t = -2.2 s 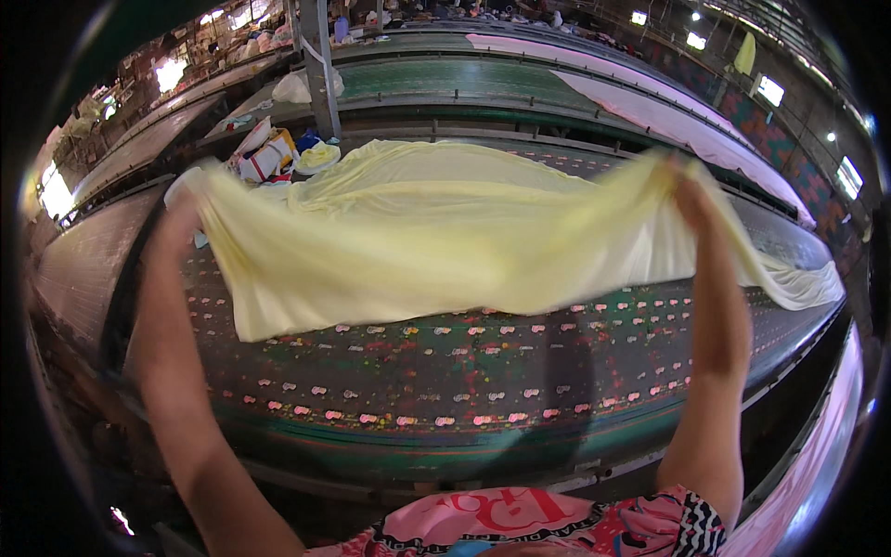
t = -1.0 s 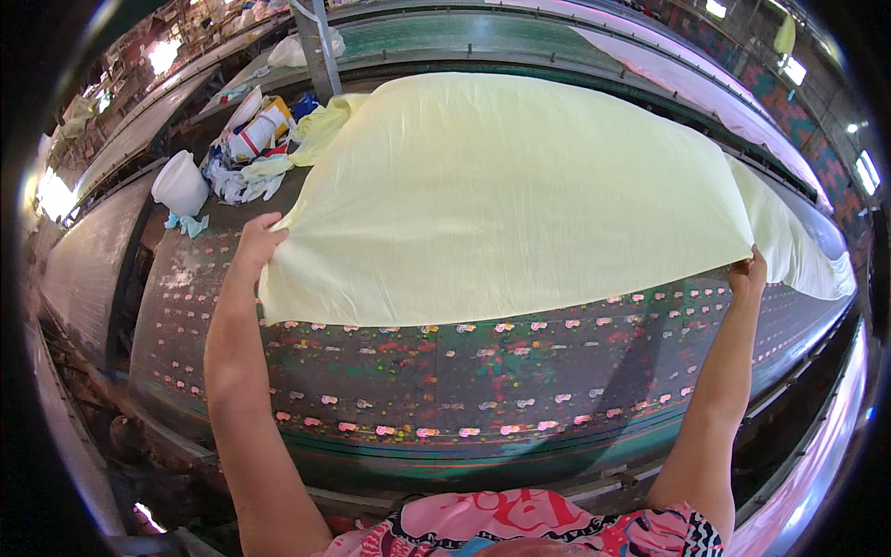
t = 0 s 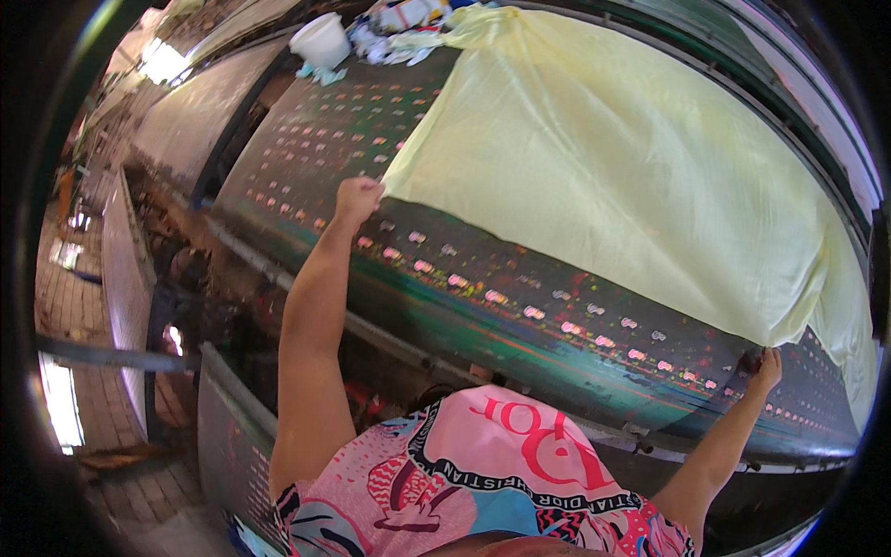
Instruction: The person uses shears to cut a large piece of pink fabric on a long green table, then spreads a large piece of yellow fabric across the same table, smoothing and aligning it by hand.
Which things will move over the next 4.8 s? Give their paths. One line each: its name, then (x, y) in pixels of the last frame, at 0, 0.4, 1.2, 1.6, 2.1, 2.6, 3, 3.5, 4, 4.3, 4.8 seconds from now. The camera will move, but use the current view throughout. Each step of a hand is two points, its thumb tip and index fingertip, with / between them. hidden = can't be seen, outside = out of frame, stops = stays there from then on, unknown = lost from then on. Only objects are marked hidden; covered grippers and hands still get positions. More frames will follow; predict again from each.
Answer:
large pale yellow fabric: (620, 174) (613, 186) (544, 174) (599, 183) (578, 142) (575, 153) (692, 198) (659, 182) (593, 156) (555, 154) (569, 187)
left hand: (382, 186)/(380, 195) (373, 144)/(366, 156) (361, 154)/(357, 163) (377, 186)/(375, 187) (384, 194)/(394, 186) (359, 123)/(362, 129) (302, 129)/(306, 136) (338, 178)/(343, 176) (363, 164)/(368, 162) (349, 195)/(355, 186) (373, 217)/(366, 210)
right hand: (769, 346)/(773, 344) (758, 317)/(763, 304) (543, 303)/(548, 290) (531, 377)/(537, 370) (511, 371)/(514, 369) (523, 293)/(527, 282) (645, 237)/(629, 223) (617, 241)/(611, 252) (645, 270)/(641, 289) (644, 320)/(641, 327) (630, 325)/(626, 333)

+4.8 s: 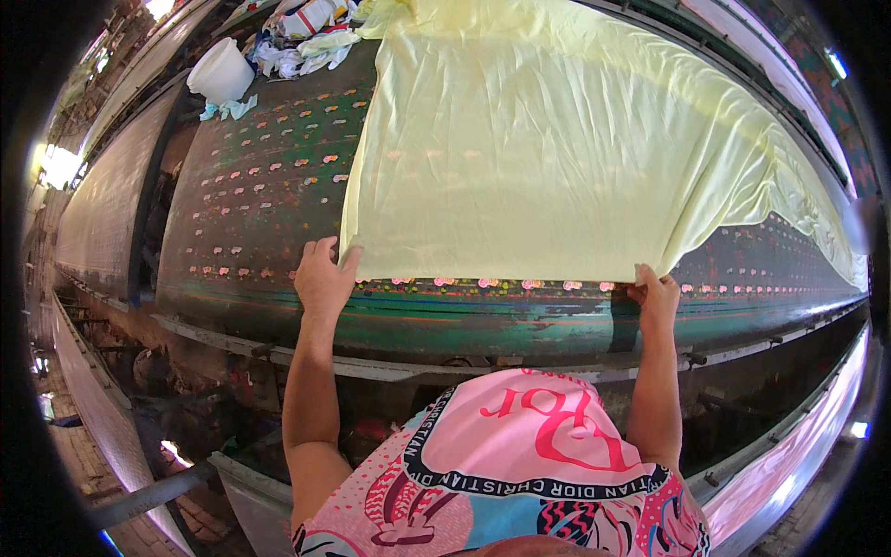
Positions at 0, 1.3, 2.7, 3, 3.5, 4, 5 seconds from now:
large pale yellow fabric: (557, 153) (556, 156) (558, 172) (559, 181) (563, 158) (591, 163) (682, 199)
left hand: (346, 251)/(334, 245) (341, 235)/(333, 242) (347, 255)/(341, 252) (439, 308)/(437, 303) (443, 305)/(450, 270) (470, 222)/(461, 181) (588, 300)/(588, 299)
right hand: (644, 263)/(641, 271) (626, 272)/(630, 282) (624, 305)/(629, 324) (647, 285)/(640, 304) (621, 305)/(625, 324) (622, 296)/(622, 322) (716, 254)/(714, 265)

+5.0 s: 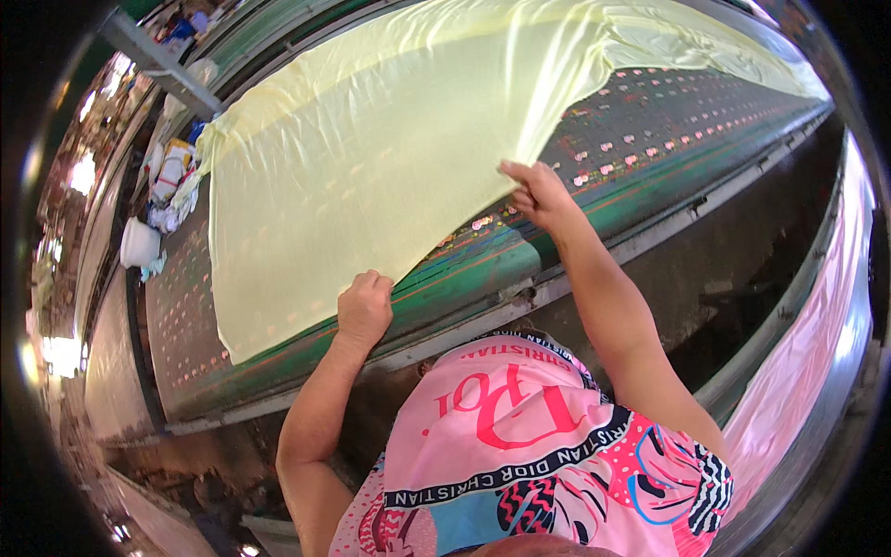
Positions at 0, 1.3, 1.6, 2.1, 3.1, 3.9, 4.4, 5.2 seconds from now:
large pale yellow fabric: (418, 146) (413, 129) (440, 117) (477, 107) (532, 110) (557, 76) (615, 87) (559, 61)
left hand: (390, 289)/(387, 289) (343, 257)/(324, 246) (526, 238)/(518, 212) (508, 237)/(504, 238) (533, 242)/(530, 232) (617, 196)/(614, 193) (614, 194)/(615, 192) (698, 320)/(688, 317)
right hand: (506, 165)/(515, 178) (545, 226)/(560, 235) (536, 210)/(543, 228) (586, 108)/(571, 106) (634, 188)/(641, 200) (647, 93)/(631, 90) (680, 143)/(682, 154) (676, 159)/(679, 164)

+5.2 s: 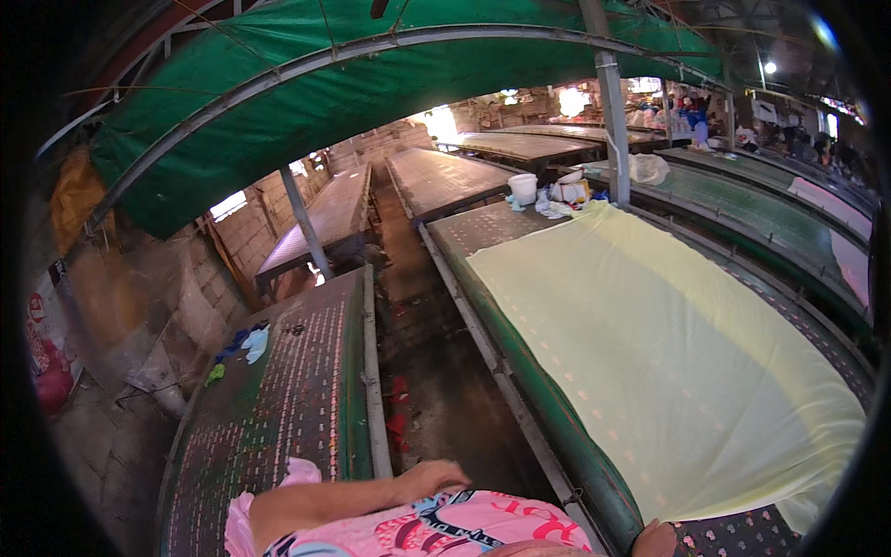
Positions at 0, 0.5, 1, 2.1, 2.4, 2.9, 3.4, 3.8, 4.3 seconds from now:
large pale yellow fabric: (682, 355) (729, 411) (725, 418) (753, 482) (761, 481) (766, 487) (794, 496) hidden hidden
left hand: (460, 493)/(466, 485) (606, 475)/(610, 471) (642, 497)/(645, 494) (629, 498)/(632, 496) (621, 504)/(627, 501) outside outside outside outside
right hand: (653, 520)/(652, 534) (653, 518)/(663, 527) (678, 501)/(663, 501) outside outside outside unknown

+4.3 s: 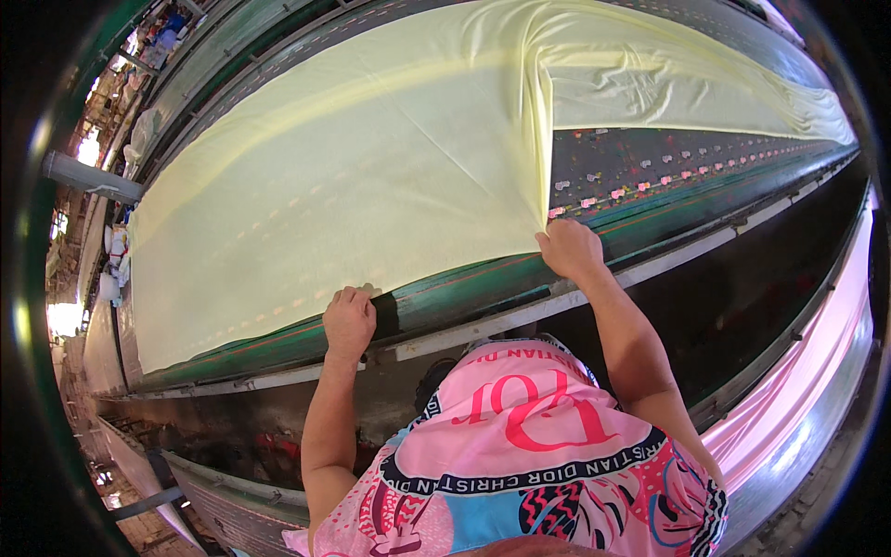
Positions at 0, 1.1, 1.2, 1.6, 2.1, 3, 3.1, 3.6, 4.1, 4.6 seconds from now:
large pale yellow fabric: (439, 153) (559, 77) (574, 74) (637, 62) (637, 62) (670, 51) (674, 54) (751, 77) (744, 63) (727, 83)
left hand: (368, 302)/(368, 296) (476, 259)/(477, 244) (513, 251)/(516, 237) (635, 248)/(639, 241) (684, 180)/(683, 178) (710, 63)/(706, 62) (710, 71)/(710, 68) (777, 96)/(773, 95) (817, 68)/(813, 57) (815, 111)/(799, 104)
right hand: (540, 237)/(555, 243) (605, 211)/(616, 212) (630, 208)/(639, 209) (708, 200)/(713, 204) (728, 224)/(732, 223) (774, 170)/(771, 174) (769, 157)/(760, 156) (797, 93)/(793, 84) (771, 108)/(764, 94) (740, 80)/(735, 68)

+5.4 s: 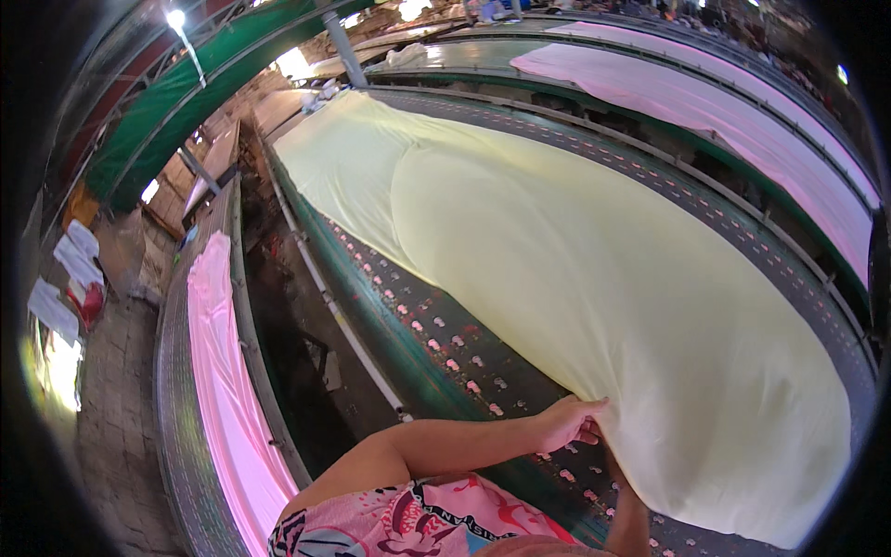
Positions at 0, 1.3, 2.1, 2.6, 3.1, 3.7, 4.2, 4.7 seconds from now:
large pale yellow fabric: (571, 278) (479, 217) (421, 198) (421, 198) (421, 198) (398, 197) (401, 191) (406, 201)
left hand: (605, 397)/(614, 411) (361, 330)/(380, 334) (330, 280)/(344, 279) (318, 250)/(330, 250) (311, 216)/(310, 216) (319, 210)/(320, 208) (312, 199)/(312, 196) (316, 208)/(317, 205)
right hand: (602, 439)/(623, 413) (589, 400)/(608, 395) (411, 339)/(411, 350) (385, 328)/(392, 339) (377, 300)/(384, 299) (310, 234)/(313, 233) (332, 214)/(336, 219) (344, 225)/(340, 233)

